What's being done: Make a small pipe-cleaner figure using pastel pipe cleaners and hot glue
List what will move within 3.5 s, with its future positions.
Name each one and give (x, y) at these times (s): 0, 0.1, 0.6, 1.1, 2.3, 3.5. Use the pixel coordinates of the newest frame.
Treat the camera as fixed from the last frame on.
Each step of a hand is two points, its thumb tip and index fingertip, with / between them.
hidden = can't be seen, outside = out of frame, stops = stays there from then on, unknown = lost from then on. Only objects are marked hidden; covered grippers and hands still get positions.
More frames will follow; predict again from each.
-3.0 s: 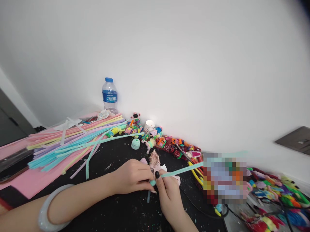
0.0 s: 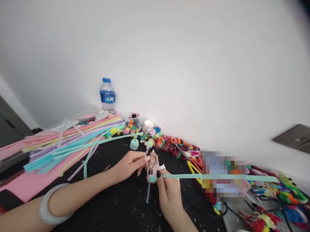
mint green pipe cleaner with coiled end: (203, 177) (204, 177) (204, 177) (204, 177) (209, 186) (190, 156)
left hand: (149, 157)/(146, 169) (150, 160)/(147, 169) (150, 161)/(144, 165) (147, 152)/(142, 169) (155, 177)/(156, 175) (154, 170)/(152, 170)
right hand: (159, 174)/(151, 178) (159, 175)/(151, 179) (159, 174)/(153, 183) (160, 174)/(156, 185) (161, 174)/(155, 181) (164, 172)/(160, 175)

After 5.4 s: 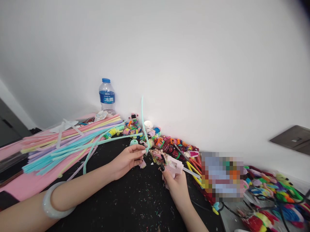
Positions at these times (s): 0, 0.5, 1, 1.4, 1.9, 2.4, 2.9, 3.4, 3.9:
right hand: (163, 165)/(161, 167) (163, 166)/(161, 167) (161, 168)/(161, 162) (161, 170)/(159, 160) stops

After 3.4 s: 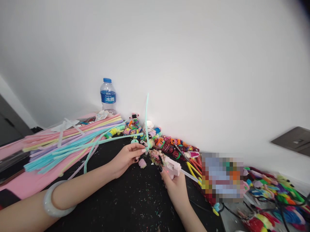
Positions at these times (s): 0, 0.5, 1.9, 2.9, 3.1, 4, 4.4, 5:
mint green pipe cleaner with coiled end: (146, 128) (146, 128) (189, 154) (199, 189) (194, 196) (206, 180) (200, 176) (186, 164)
pink hot glue gun: (167, 164) (168, 164) (156, 168) stops
left hand: (146, 150)/(145, 149) (146, 151)/(145, 150) (153, 176)/(152, 175) (154, 171)/(148, 166) (155, 171)/(149, 166) (153, 171)/(155, 171) (152, 172)/(156, 171) (152, 179)/(154, 180)
right hand: (161, 168)/(159, 160) (162, 168)/(160, 159) (161, 178)/(160, 171) (159, 173)/(158, 190) (157, 175)/(157, 193) (163, 172)/(163, 184) stops

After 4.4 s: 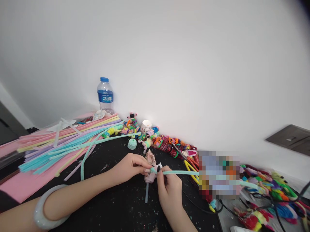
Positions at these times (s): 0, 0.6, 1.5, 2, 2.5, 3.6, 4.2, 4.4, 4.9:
mint green pipe cleaner with coiled end: (196, 173) (183, 162) (192, 175) (194, 188) (184, 194) (166, 195) stops
left hand: (149, 171)/(153, 170) (150, 177)/(151, 179) (149, 172)/(147, 176) (150, 170)/(147, 173) (149, 167)/(148, 171) (151, 165)/(148, 173) (151, 176)/(142, 180) (150, 179)/(141, 182) (151, 168)/(147, 175)
right hand: (160, 170)/(159, 181) (160, 170)/(160, 182) (156, 171)/(153, 185) (154, 171)/(152, 185) (156, 171)/(151, 182) (158, 173)/(151, 172) (152, 176)/(146, 183) (151, 178)/(145, 184) (156, 175)/(150, 176)

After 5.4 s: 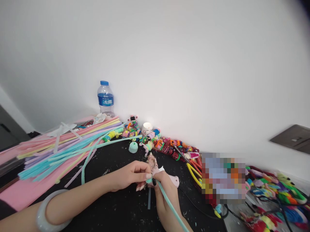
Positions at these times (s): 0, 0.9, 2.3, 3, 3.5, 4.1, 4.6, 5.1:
mint green pipe cleaner with coiled end: (169, 202) (133, 196) (132, 192) stops
pink hot glue gun: (154, 169) (154, 173) (167, 170) stops
left hand: (152, 175)/(146, 181) (149, 158)/(146, 169) (144, 151)/(140, 161) stops
right hand: (156, 181)/(149, 184) (160, 183)/(154, 170) (159, 175)/(157, 169) (158, 175)/(156, 166) (159, 175)/(156, 167) (159, 173)/(157, 164) stops

